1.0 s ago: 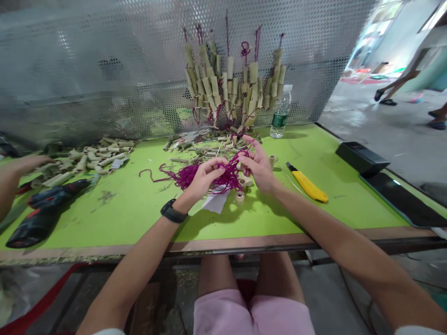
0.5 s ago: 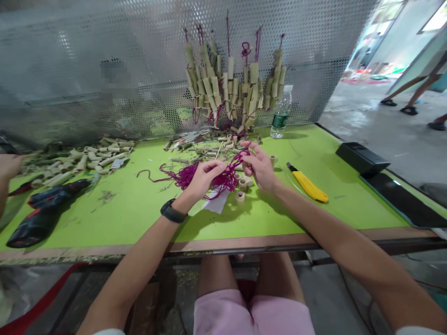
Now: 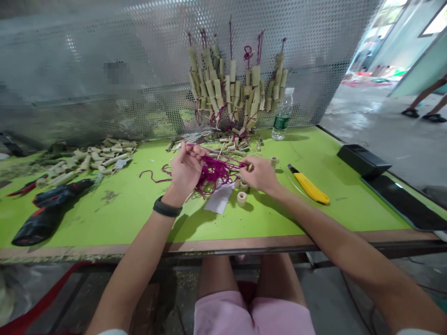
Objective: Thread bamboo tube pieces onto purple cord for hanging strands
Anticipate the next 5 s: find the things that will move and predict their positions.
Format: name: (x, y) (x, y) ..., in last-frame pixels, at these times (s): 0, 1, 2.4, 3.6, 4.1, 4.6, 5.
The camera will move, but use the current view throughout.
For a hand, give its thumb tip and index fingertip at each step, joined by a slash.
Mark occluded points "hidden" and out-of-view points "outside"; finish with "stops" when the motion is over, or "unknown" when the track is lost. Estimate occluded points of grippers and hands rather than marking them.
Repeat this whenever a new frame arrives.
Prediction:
tangled bundle of purple cord: (212, 173) (210, 188) (216, 174) (216, 176) (217, 176) (220, 177) (221, 179)
left hand: (185, 139)/(187, 150) (238, 172)/(232, 180) (229, 170)/(226, 168) (233, 170)/(229, 173) (233, 173)/(232, 170) (230, 174)/(223, 175) (236, 169)/(227, 172)
right hand: (241, 168)/(239, 171) (228, 178)/(224, 178) (233, 174)/(237, 178) (232, 169)/(238, 175) (234, 171)/(244, 175) (237, 168)/(240, 171) (235, 169)/(237, 172)

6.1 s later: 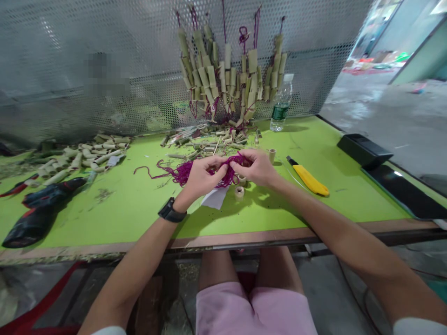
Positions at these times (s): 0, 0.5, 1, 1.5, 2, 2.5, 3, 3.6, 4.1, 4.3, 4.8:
right hand: (229, 166)/(240, 169) (231, 166)/(239, 170) (231, 166)/(244, 168) (230, 164)/(237, 164) (231, 164)/(239, 169) (232, 166)/(240, 168) (232, 166)/(240, 167) (228, 168)/(235, 169) (230, 170)/(232, 171) (230, 169)/(234, 169) (230, 157)/(237, 161)

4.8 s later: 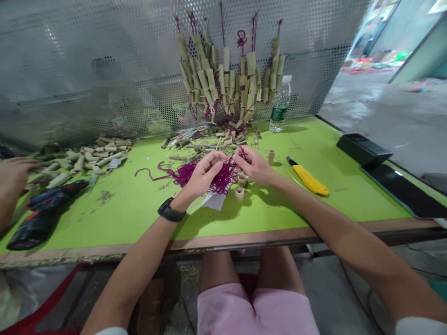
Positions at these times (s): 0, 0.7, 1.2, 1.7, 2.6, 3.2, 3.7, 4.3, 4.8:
left hand: (227, 161)/(227, 161) (228, 163)/(226, 161) (227, 169)/(227, 161) (218, 168)/(219, 164) (222, 168)/(224, 170) (227, 171)/(224, 174) (222, 164)/(219, 169) (219, 164)/(224, 167) (230, 166)/(228, 166)
right hand: (229, 158)/(237, 162) (229, 167)/(234, 170) (230, 170)/(233, 172) (237, 160)/(238, 164) (232, 166)/(233, 169) (228, 173)/(234, 174) (229, 163)/(235, 167) (229, 160)/(236, 167) (229, 158)/(237, 165)

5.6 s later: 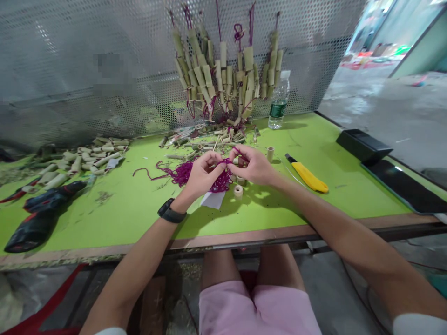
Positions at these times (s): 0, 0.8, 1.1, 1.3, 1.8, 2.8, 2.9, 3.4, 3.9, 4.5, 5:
left hand: (229, 164)/(222, 164) (223, 159)/(217, 161) (222, 157)/(216, 158) (223, 156)/(215, 158) (223, 155)/(216, 157) (222, 153)/(216, 156) (221, 153)/(218, 156) (220, 153)/(219, 156) (226, 160)/(222, 156) (224, 164)/(226, 154) (225, 166)/(230, 156)
right hand: (227, 168)/(232, 164) (233, 165)/(235, 164) (230, 161)/(242, 159) (237, 144)/(247, 143) (225, 167)/(226, 170) unknown

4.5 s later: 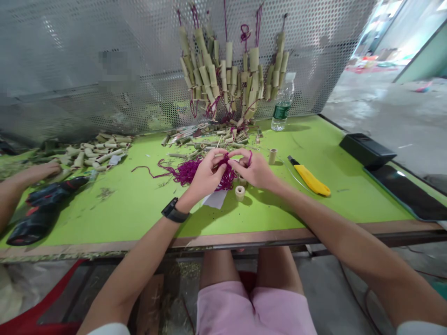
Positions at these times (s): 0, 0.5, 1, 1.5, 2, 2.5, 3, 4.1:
left hand: (226, 165)/(229, 154) (228, 167)/(233, 156) (227, 165)/(230, 157) (222, 162)/(225, 159) (225, 163)/(229, 160) (221, 163)/(226, 159) (219, 158)/(219, 155) (224, 158)/(225, 155)
right hand: (226, 161)/(225, 161) (230, 162)/(228, 163) (229, 159)/(232, 164) (228, 156)/(235, 162) (228, 159)/(229, 161) (232, 154)/(233, 162) (255, 217)/(254, 216) (224, 161)/(227, 164)

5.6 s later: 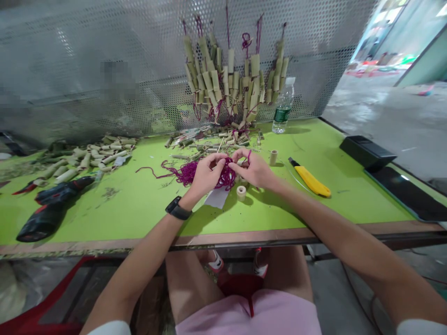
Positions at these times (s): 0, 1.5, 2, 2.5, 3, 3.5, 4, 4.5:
right hand: (229, 165)/(232, 162) (228, 186)/(216, 183) (228, 166)/(231, 141) (235, 155)/(241, 139) (235, 148)/(233, 167) (225, 162)/(232, 161) (230, 163)/(232, 164) (232, 165)/(234, 166)

